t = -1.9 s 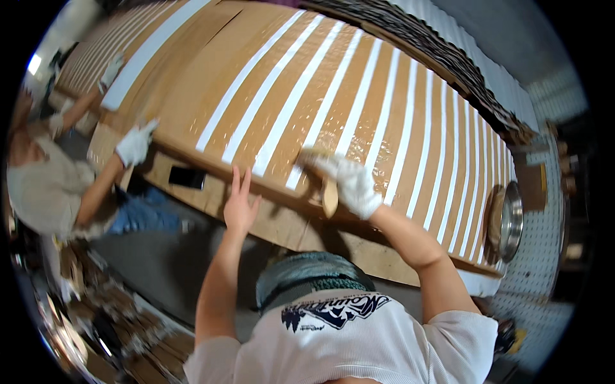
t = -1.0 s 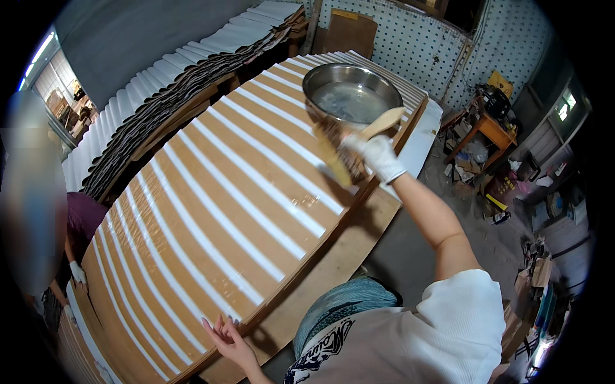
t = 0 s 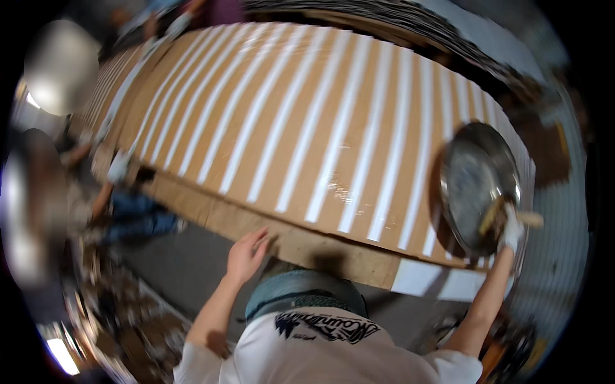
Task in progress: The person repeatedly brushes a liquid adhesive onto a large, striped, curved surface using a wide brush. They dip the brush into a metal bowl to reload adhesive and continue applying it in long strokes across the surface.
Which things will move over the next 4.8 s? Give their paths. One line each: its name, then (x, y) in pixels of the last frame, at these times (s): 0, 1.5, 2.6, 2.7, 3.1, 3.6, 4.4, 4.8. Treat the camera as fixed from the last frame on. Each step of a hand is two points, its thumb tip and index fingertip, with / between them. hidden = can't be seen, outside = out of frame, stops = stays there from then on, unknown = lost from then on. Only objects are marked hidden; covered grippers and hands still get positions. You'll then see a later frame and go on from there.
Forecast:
wide wooden brush: (499, 217) (252, 81) (214, 188) (222, 160) (231, 184) (256, 156) (312, 41) (259, 147)
left hand: (264, 243)/(263, 228) (219, 237)/(231, 216) (194, 197)/(193, 181) (194, 196)/(194, 181) (200, 193)/(196, 181) (225, 197)/(201, 195) (221, 210)/(190, 194) (223, 201)/(203, 201)
right hand: (511, 204)/(508, 204) (250, 79)/(260, 78) (229, 184)/(213, 177) (228, 164)/(219, 157) (241, 184)/(229, 175) (257, 164)/(260, 154) (309, 41)/(315, 39) (260, 153)/(260, 143)

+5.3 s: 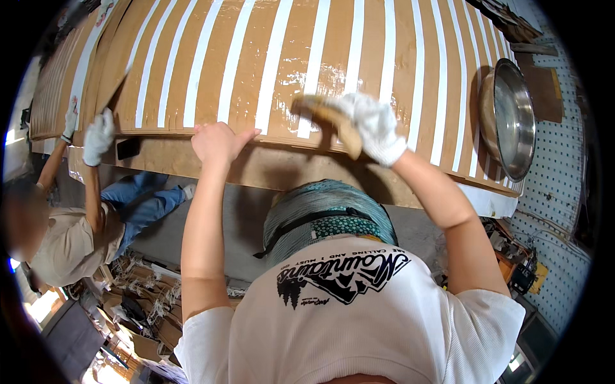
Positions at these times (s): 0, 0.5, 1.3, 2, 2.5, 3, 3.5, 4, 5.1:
wide wooden brush: (325, 111) (327, 135) outside outside outside outside outside outside outside
left hand: (257, 134)/(220, 139) (257, 134)/(221, 141) (252, 159)/(206, 151) (255, 135)/(204, 136) (254, 158)/(213, 154) (257, 154)/(208, 138) (260, 150)/(213, 139) (255, 152)/(211, 138) (253, 157)/(202, 141)
right hand: (345, 110)/(340, 106) (343, 135)/(335, 118) outside outside outside outside outside outside outside

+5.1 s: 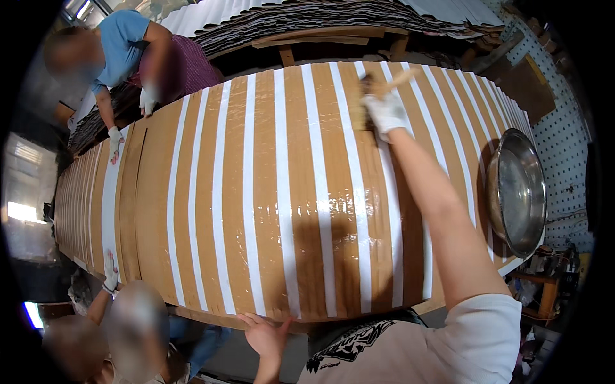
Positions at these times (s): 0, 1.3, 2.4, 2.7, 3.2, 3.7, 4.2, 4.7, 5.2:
wide wooden brush: (368, 99) (355, 117) (366, 261) (369, 301) (346, 301) (312, 234) (319, 293) (232, 242) (287, 293)
left hand: (291, 322)/(244, 315) (291, 313)/(246, 308) (291, 308)/(242, 306) (292, 307)/(243, 304) (277, 319)/(247, 308) (256, 311)/(230, 305) (270, 317)/(236, 308) (264, 316)/(234, 305) (256, 323)/(242, 310)
right hand: (362, 101)/(374, 102) (367, 127)/(375, 115) (384, 264)/(372, 258) (385, 298)/(374, 288) (360, 301)/(348, 293) (326, 236)/(320, 221) (327, 295)/(313, 283) (251, 243)/(235, 229) (298, 295)/(289, 283)

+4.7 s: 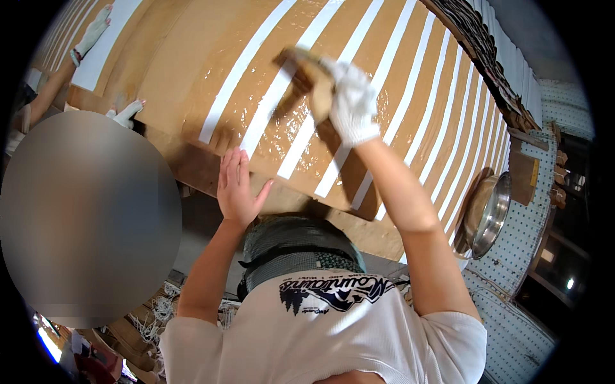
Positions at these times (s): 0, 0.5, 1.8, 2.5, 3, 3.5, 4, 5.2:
wide wooden brush: (309, 75) (339, 159) (415, 307) (484, 247) (495, 233) (492, 252) (489, 264) (489, 226)
large metal bowl: (488, 214) (488, 214) (488, 214) (475, 201) (491, 233) (500, 250) (496, 254) (490, 223)
left hand: (266, 180)/(244, 151) (259, 184)/(258, 159) (467, 214)/(454, 210) (470, 167)/(459, 161) (462, 209)/(454, 198) (494, 231)/(488, 224) (484, 243)/(482, 242) (474, 232)/(466, 233)
right hand: (332, 88)/(327, 65) (353, 166)/(348, 149) (418, 312)/(418, 302) (488, 253)/(485, 243) (499, 237)/(497, 229) (493, 256)/(493, 249) (490, 269)/(488, 266) (490, 228)/(487, 229)

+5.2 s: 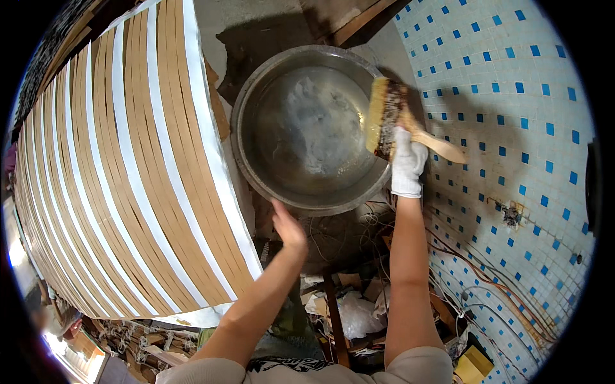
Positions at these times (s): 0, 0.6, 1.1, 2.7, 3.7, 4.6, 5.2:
wide wooden brush: (389, 120) (371, 130) (371, 144) (38, 245) (37, 259) (38, 262) (52, 285)
left hand: (279, 198)/(283, 203) (161, 263)/(154, 262) (171, 247)/(167, 247) (119, 347)/(119, 344) (69, 297)/(63, 290) stops
right hand: (395, 128)/(395, 131) (374, 126)/(378, 129) (393, 143)/(388, 149) (35, 244)/(37, 244) (37, 265)/(38, 257) (39, 263)/(35, 258) (50, 284)/(47, 280)

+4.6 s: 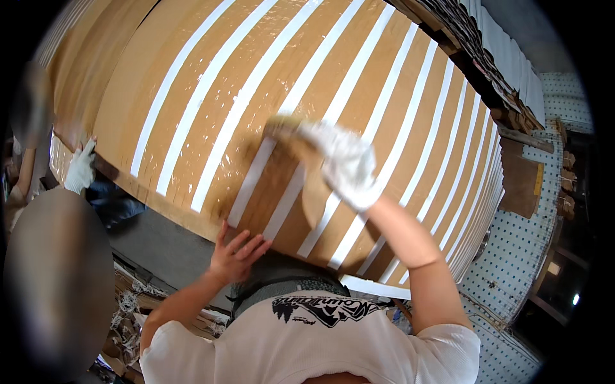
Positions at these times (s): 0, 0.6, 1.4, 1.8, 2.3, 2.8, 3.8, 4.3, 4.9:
wide wooden brush: (300, 140) (264, 214) (332, 178) (316, 227) (403, 51) (391, 73) (351, 232) (385, 172) (430, 42)
left hand: (249, 260)/(269, 245) (249, 255)/(269, 240) (225, 219)/(212, 203) (255, 231)/(219, 218) (252, 245)/(202, 216) (252, 240)/(217, 227) (258, 227)/(216, 217) (258, 231)/(214, 217) (250, 250)/(190, 217)
right hand: (322, 153)/(308, 125) (287, 215)/(272, 196) (333, 199)/(332, 182) (321, 239)/(332, 220) (401, 61)/(417, 61) (403, 88)/(401, 75) (360, 248)/(361, 234) (387, 188)/(404, 182) (432, 51)/(441, 48)

